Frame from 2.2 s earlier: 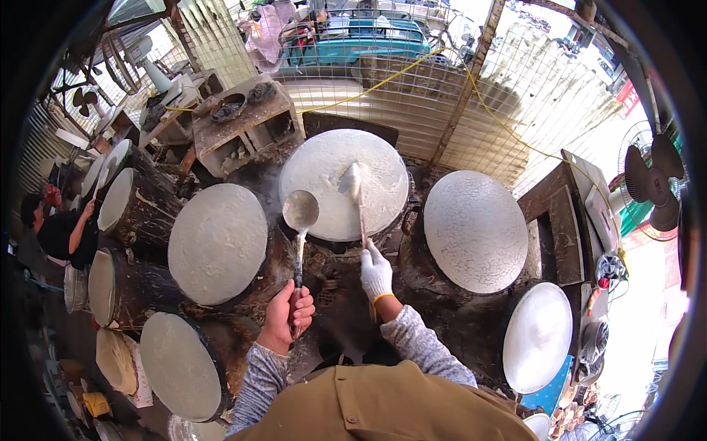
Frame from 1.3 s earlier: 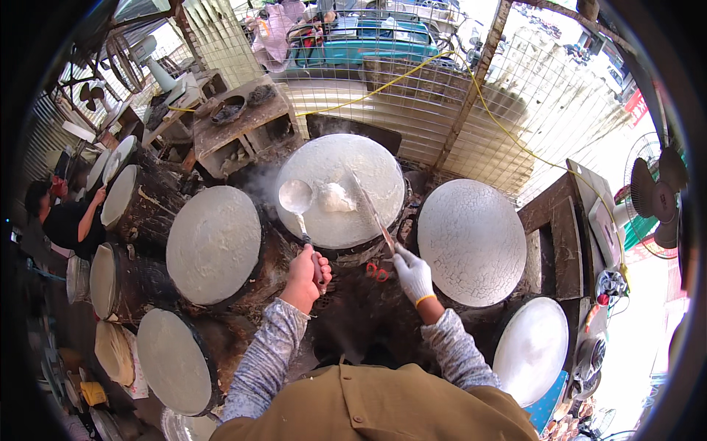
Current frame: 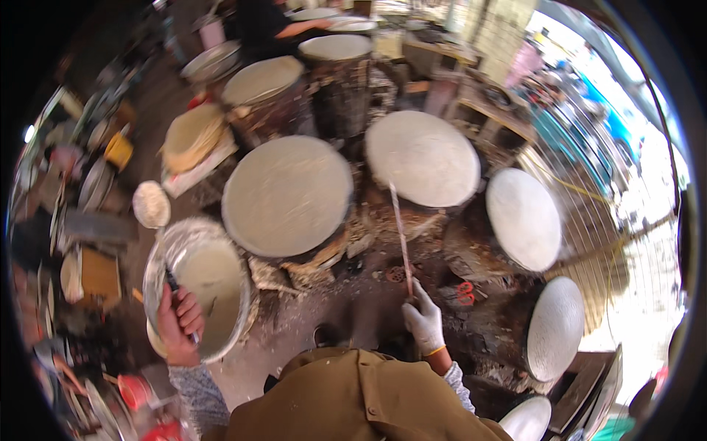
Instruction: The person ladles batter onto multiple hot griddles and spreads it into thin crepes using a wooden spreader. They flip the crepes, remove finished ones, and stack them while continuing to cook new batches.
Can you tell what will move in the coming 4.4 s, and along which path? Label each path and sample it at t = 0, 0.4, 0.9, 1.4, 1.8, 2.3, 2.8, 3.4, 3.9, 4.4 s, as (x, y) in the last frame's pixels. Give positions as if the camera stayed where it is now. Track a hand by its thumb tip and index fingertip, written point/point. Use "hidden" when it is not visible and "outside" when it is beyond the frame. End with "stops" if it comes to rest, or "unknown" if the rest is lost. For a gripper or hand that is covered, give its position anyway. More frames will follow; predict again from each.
metal ladle with dark handle: (164, 251) (196, 317) (206, 344) (200, 329) (218, 325) (103, 304) (143, 310) (168, 312) (284, 283) (583, 326)
long flat wooden spreader: (402, 240) (230, 284) (230, 294) (224, 283) (236, 311) (144, 288) (182, 288) (218, 295) (360, 282) (551, 365)
left hand: (165, 283)/(177, 298) (201, 336)/(207, 347) (219, 354)/(221, 356) (207, 335)/(213, 345) (221, 323)/(222, 331) (120, 340)/(132, 350) (144, 340)/(149, 348) (163, 338)/(165, 347) (254, 317)/(258, 337) (559, 327)/(552, 347)
right hand: (407, 306)/(412, 288) (269, 320)/(265, 305) (243, 295)/(248, 293) (244, 287)/(248, 285) (248, 312)/(251, 311) (182, 293)/(179, 289) (219, 297)/(218, 293) (260, 311)/(257, 310) (407, 332)/(404, 316) (515, 395)/(524, 386)

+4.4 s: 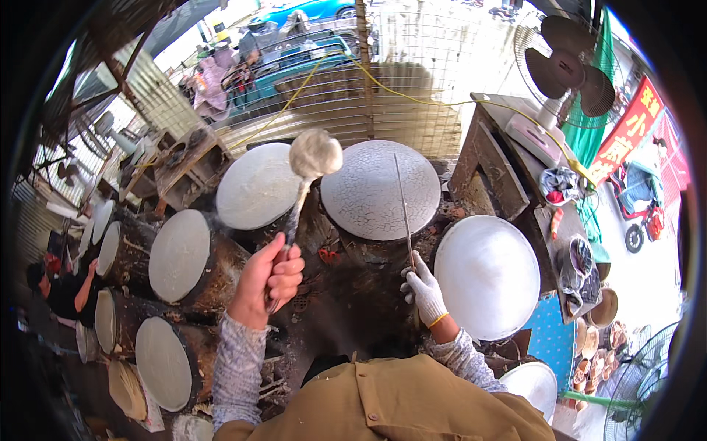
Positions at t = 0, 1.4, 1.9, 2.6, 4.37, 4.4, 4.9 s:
metal ladle with dark handle: (302, 196) (330, 169) (319, 183) (314, 189) (300, 211) (300, 211) (327, 214)
long flat wooden spreader: (404, 215) (430, 205) (413, 186) (431, 178) (371, 175) (368, 183) (395, 215)
left hand: (280, 234)/(289, 254) (307, 209)/(315, 223) (301, 219)/(305, 233) (298, 227)/(304, 241) (296, 238)/(305, 245) (296, 237)/(306, 243) (320, 246)/(330, 258)
right hand: (409, 274)/(415, 254) (421, 238)/(429, 232) (411, 218)/(417, 213) (437, 208)/(440, 206) (412, 191)/(411, 194) (409, 194)/(409, 197) (438, 238)/(437, 237)

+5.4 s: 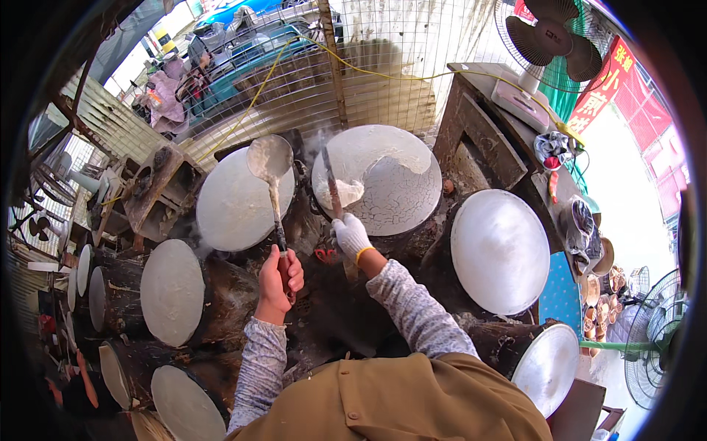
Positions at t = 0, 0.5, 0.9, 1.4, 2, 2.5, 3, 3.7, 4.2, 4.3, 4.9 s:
metal ladle with dark handle: (274, 198) (255, 225) (259, 231) (288, 225) (327, 207) (343, 207) (335, 216) (331, 219) (340, 197) (351, 198) (263, 175)
long flat wooden spreader: (333, 187) (327, 209) (386, 231) (400, 226) (416, 183) (432, 170) (409, 189) (381, 205) (405, 196) (397, 202) (386, 205)
left hand: (273, 246)/(290, 259) (249, 270)/(263, 284) (251, 276)/(264, 291) (279, 268)/(292, 283) (314, 251)/(326, 267) (327, 249)/(339, 266) (318, 256)/(329, 273) (316, 254)/(325, 270) (334, 221)/(344, 234) (350, 219)/(361, 232) (261, 248)/(264, 274)
right hand: (333, 221)/(335, 228) (324, 252)/(328, 257) (379, 260)/(374, 267) (402, 263)/(396, 274) (419, 221)/(425, 226) (426, 205)/(435, 194) (413, 221)/(415, 212) (383, 241)/(386, 235) (420, 238)/(420, 231) (412, 248)/(412, 241) (410, 241)/(409, 230)

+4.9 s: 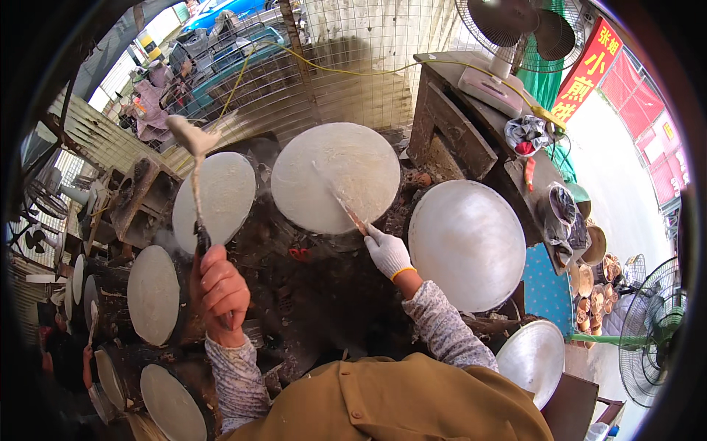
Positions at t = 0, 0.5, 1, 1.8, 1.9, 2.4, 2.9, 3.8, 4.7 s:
metal ladle with dark handle: (197, 185) (92, 419) outside outside outside outside outside outside outside
long flat wooden spreader: (342, 202) (337, 202) (316, 299) (178, 395) (173, 393) (184, 417) (178, 407) outside outside
left hand: (199, 249)/(201, 273) outside outside outside outside outside outside outside outside
right hand: (368, 237)/(369, 226) (367, 237)/(370, 226) (352, 336)/(353, 323) (205, 398)/(201, 390) (198, 395)/(194, 389) (211, 419)/(211, 413) (206, 411)/(197, 401) outside outside

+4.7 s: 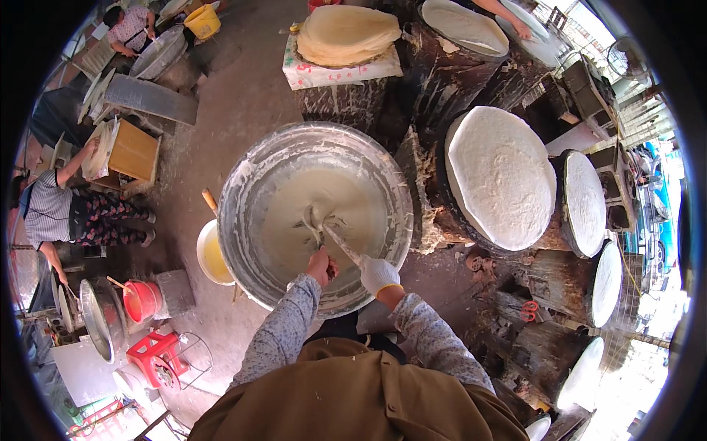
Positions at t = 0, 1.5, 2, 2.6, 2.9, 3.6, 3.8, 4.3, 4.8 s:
metal ladle with dark handle: (318, 237) (515, 322) outside outside outside (548, 435) (544, 439) (556, 434) (567, 428)
long flat wooden spreader: (342, 245) (500, 318) outside outside outside outside outside outside outside
left hand: (322, 246)/(329, 256) (470, 333)/(462, 361) outside outside outside/(513, 437) (548, 422)/(540, 423) (544, 424)/(536, 425) (556, 421)/(549, 422) (563, 418)/(555, 421)
right hand: (366, 266)/(366, 263) (482, 374)/(497, 364) outside outside outside outside outside outside outside

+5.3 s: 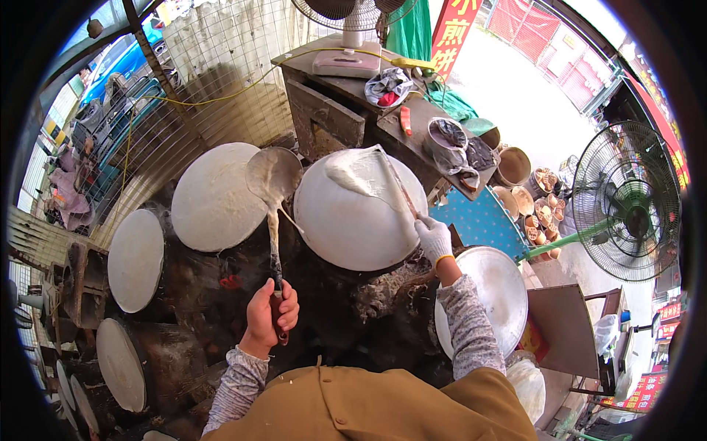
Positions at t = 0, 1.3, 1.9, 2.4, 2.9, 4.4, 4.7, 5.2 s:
metal ladle with dark handle: (273, 224) (285, 219) (271, 255) (267, 246) (226, 256) (277, 250) (288, 244) (296, 241)
long flat wooden spreader: (400, 185) (363, 184) (364, 229) (388, 262) (335, 252) (392, 267) (394, 235) (414, 198)
left hand: (269, 276)/(283, 295) (272, 280)/(289, 309) (274, 290)/(288, 303) (265, 287)/(279, 303) (221, 299)/(235, 318) (262, 296)/(274, 317) (272, 290)/(283, 312) (277, 282)/(288, 305)
right hand: (418, 220)/(417, 216) (402, 207)/(398, 207) (404, 234)/(399, 233) (440, 289)/(435, 282) (331, 296)/(331, 299) (395, 307)/(389, 320) (395, 294)/(412, 275) (414, 229)/(416, 221)

